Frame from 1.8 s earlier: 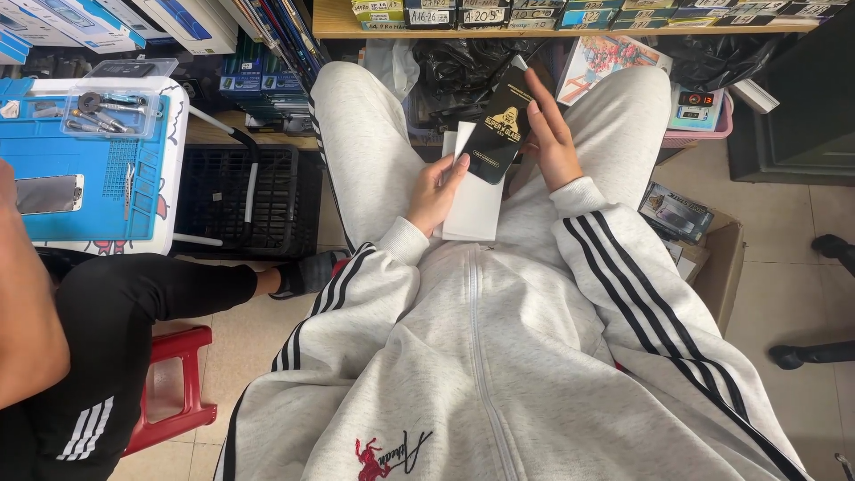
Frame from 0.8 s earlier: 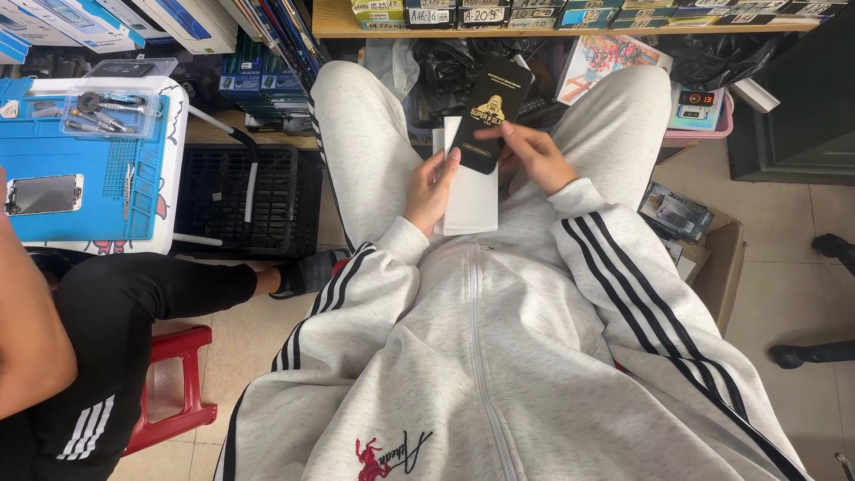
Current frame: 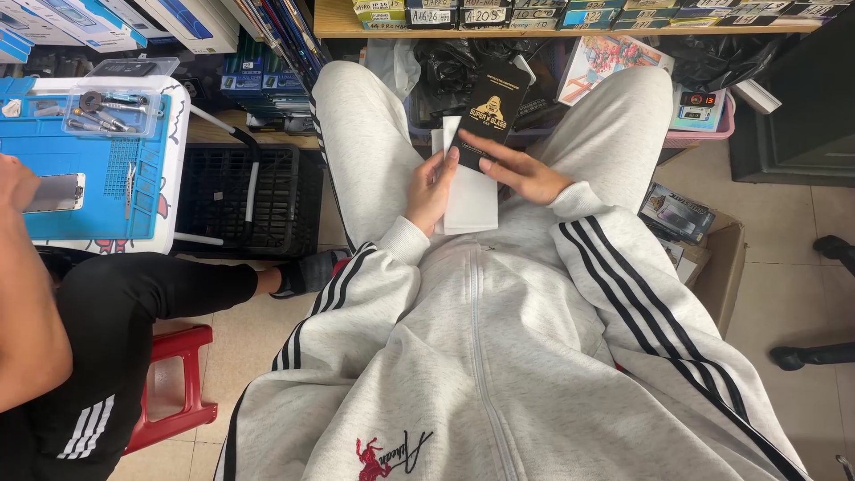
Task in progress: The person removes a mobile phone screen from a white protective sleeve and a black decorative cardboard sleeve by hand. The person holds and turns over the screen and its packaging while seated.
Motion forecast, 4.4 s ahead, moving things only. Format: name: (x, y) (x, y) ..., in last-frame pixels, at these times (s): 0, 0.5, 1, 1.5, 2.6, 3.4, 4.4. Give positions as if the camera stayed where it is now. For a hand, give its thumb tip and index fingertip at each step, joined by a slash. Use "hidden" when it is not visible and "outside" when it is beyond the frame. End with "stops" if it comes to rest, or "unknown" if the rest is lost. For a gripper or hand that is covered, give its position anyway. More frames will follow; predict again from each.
right hand: (475, 161)/(461, 140) (488, 153)/(475, 163) (534, 109)/(526, 81) (480, 166)/(467, 135) (483, 173)/(464, 141) (497, 135)/(491, 102) (522, 110)/(538, 68)

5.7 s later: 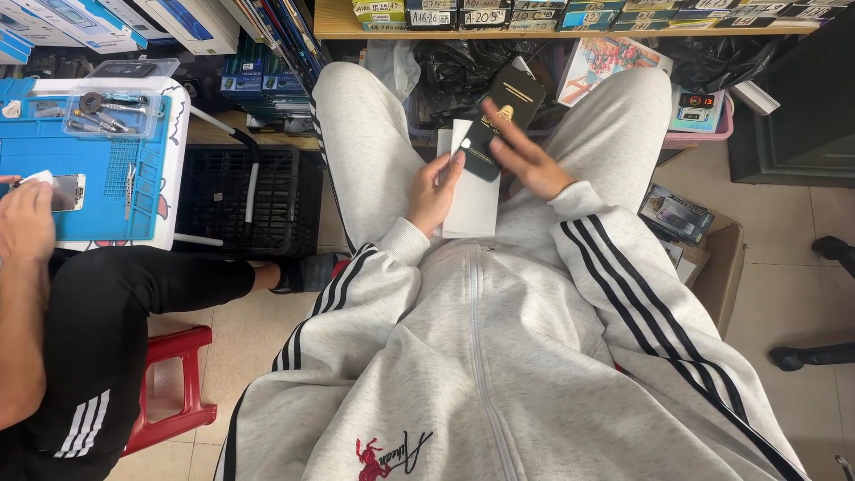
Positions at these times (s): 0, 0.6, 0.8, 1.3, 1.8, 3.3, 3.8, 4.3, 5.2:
black screen protector with gold logo: (501, 122) (492, 114) (495, 117) (495, 118) (483, 108) (498, 120) stops
left hand: (462, 158)/(469, 157) (453, 153)/(457, 148) (456, 153)/(460, 150) (457, 155)/(465, 155) (449, 149)/(449, 144) (458, 154)/(462, 151) (466, 158)/(472, 157) stops
right hand: (494, 144)/(487, 105) (486, 159)/(470, 154) (500, 130)/(485, 121) (506, 132)/(517, 82) (480, 165)/(466, 166) (493, 144)/(476, 142) (505, 128)/(506, 87) (487, 157)/(471, 142) (492, 147)/(478, 126)

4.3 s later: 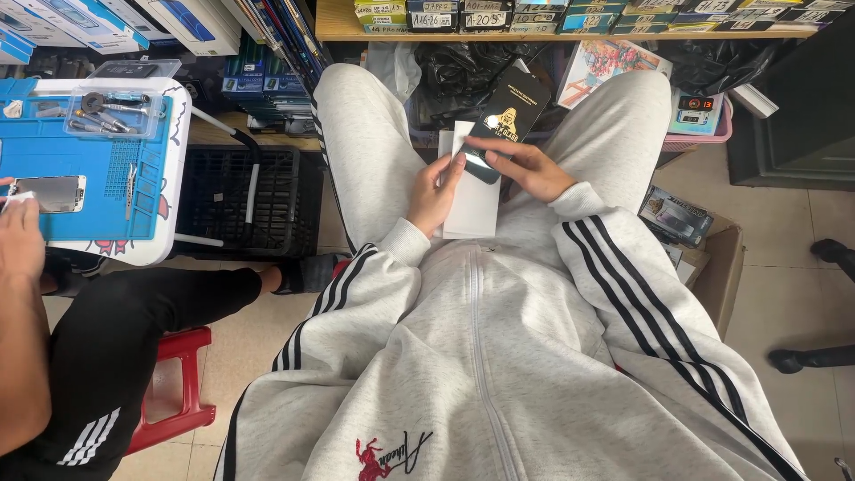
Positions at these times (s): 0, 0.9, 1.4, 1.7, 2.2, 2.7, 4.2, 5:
black screen protector with gold logo: (504, 124) (504, 125) (501, 122) (489, 114) (481, 109) (500, 118) (533, 100) (511, 121)
left hand: (462, 158)/(470, 157) (463, 157)/(468, 155) (462, 156)/(465, 152) (452, 150)/(452, 146) (450, 151)/(458, 152) (477, 161)/(473, 165) stops
right hand: (488, 157)/(471, 143) (492, 148)/(479, 126) (489, 146)/(487, 104) (484, 164)/(468, 154) (515, 124)/(519, 83) (506, 127)/(504, 121) (522, 111)/(529, 100) (529, 114)/(532, 91)

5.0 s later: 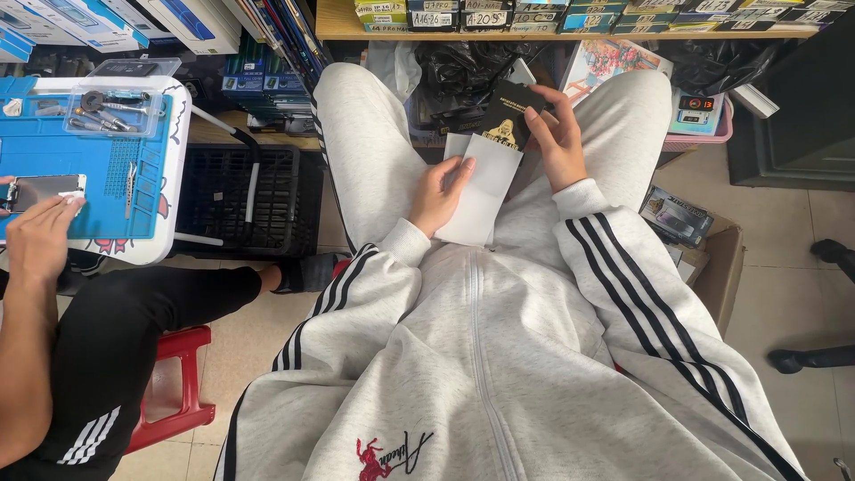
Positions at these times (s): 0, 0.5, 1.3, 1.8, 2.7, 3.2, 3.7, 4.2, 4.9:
black screen protector with gold logo: (512, 120) (487, 128) hidden hidden hidden hidden hidden hidden hidden
white protective sleeve: (480, 190) (478, 181) (474, 185) (520, 168) (766, 198) (687, 259) stops
white protective sleeve: hidden hidden hidden (471, 202) (502, 174) (503, 173) (487, 173) (485, 171) (496, 178)
white protective sleeve: hidden hidden hidden hidden hidden hidden hidden (461, 122) (470, 140)
left hand: (474, 164)/(476, 171) (466, 156)/(470, 163) (463, 154)/(470, 161) (491, 172)/(486, 168) (504, 150)/(513, 155) (504, 149)/(515, 152) (488, 154)/(496, 145) (492, 157)/(488, 142) (504, 173)/(493, 175)
right hand: (530, 113)/(533, 90) (508, 123)/(503, 127) (489, 148)/(486, 138) (519, 119)/(523, 107) (766, 206)/(771, 207) (675, 290)/(671, 298) (735, 178)/(734, 179) (511, 129)/(510, 117) (514, 121)/(511, 125)

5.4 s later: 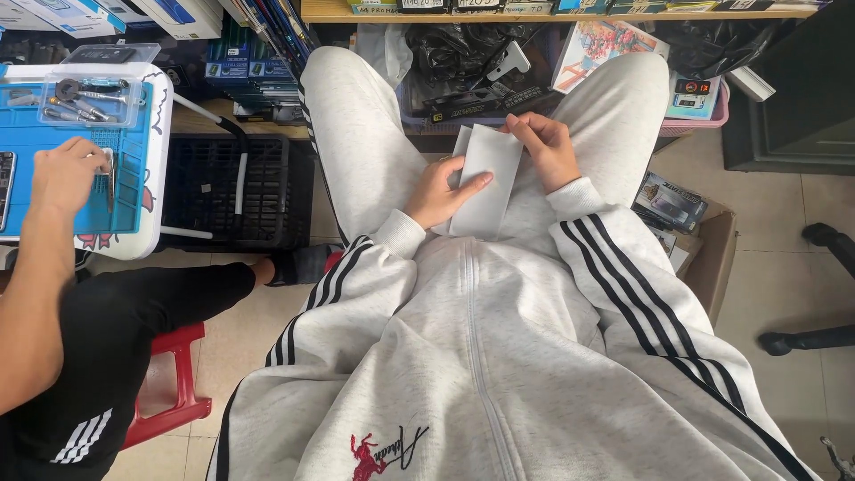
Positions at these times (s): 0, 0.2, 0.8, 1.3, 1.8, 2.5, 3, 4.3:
white protective sleeve: (486, 182) (487, 182) (487, 186) (493, 182) (486, 174) (485, 175) (472, 170) (462, 180)
black screen protector with gold logo: hidden hidden hidden (523, 116) (527, 106) (548, 96) (539, 106) (487, 108)
white protective sleeve: (462, 142) (463, 141) (464, 143) (469, 145) (463, 137) (460, 138) (451, 136) (435, 131)
left hand: (496, 178)/(480, 186) (497, 181)/(478, 188) (495, 185)/(475, 192) (496, 183)/(471, 197) (489, 168)/(476, 184) (481, 168)/(478, 176) (468, 155)/(470, 165) (462, 144)/(462, 163)
right hand: (508, 118)/(503, 130) (507, 119)/(501, 127) (501, 136)/(498, 150) (523, 101)/(517, 120) (531, 101)/(527, 117) (581, 91)/(565, 90) (572, 95)/(558, 95) (492, 149)/(477, 128)

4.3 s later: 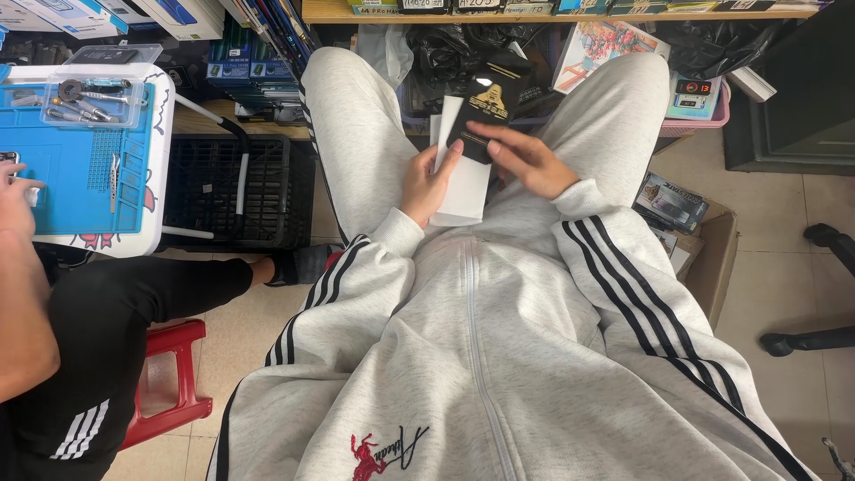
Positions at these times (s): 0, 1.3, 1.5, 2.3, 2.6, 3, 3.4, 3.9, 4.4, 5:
black screen protector with gold logo: (488, 107) (511, 125) (509, 117) (508, 118) (491, 106) (500, 112) (501, 112) (485, 97) (504, 113) (478, 92)
white protective sleeve: (436, 130) (457, 135) (450, 133) (451, 132) (437, 128) (444, 130) (443, 130) (429, 127) (445, 130) (423, 128)
left hand: (462, 143)/(462, 163) (477, 163)/(476, 174) (474, 159)/(473, 171) (477, 154)/(474, 171) (467, 145)/(466, 163) (469, 152)/(471, 166) (467, 153)/(470, 164) (457, 139)/(460, 157) (474, 148)/(471, 164) (453, 136)/(456, 157)
right hand: (492, 148)/(477, 127) (527, 109)/(530, 69) (505, 131)/(494, 98) (521, 108)/(524, 70) (484, 156)/(471, 126) (512, 121)/(508, 85) (518, 116)/(520, 74) (488, 159)/(468, 146) (534, 101)/(544, 62) (482, 171)/(465, 152)

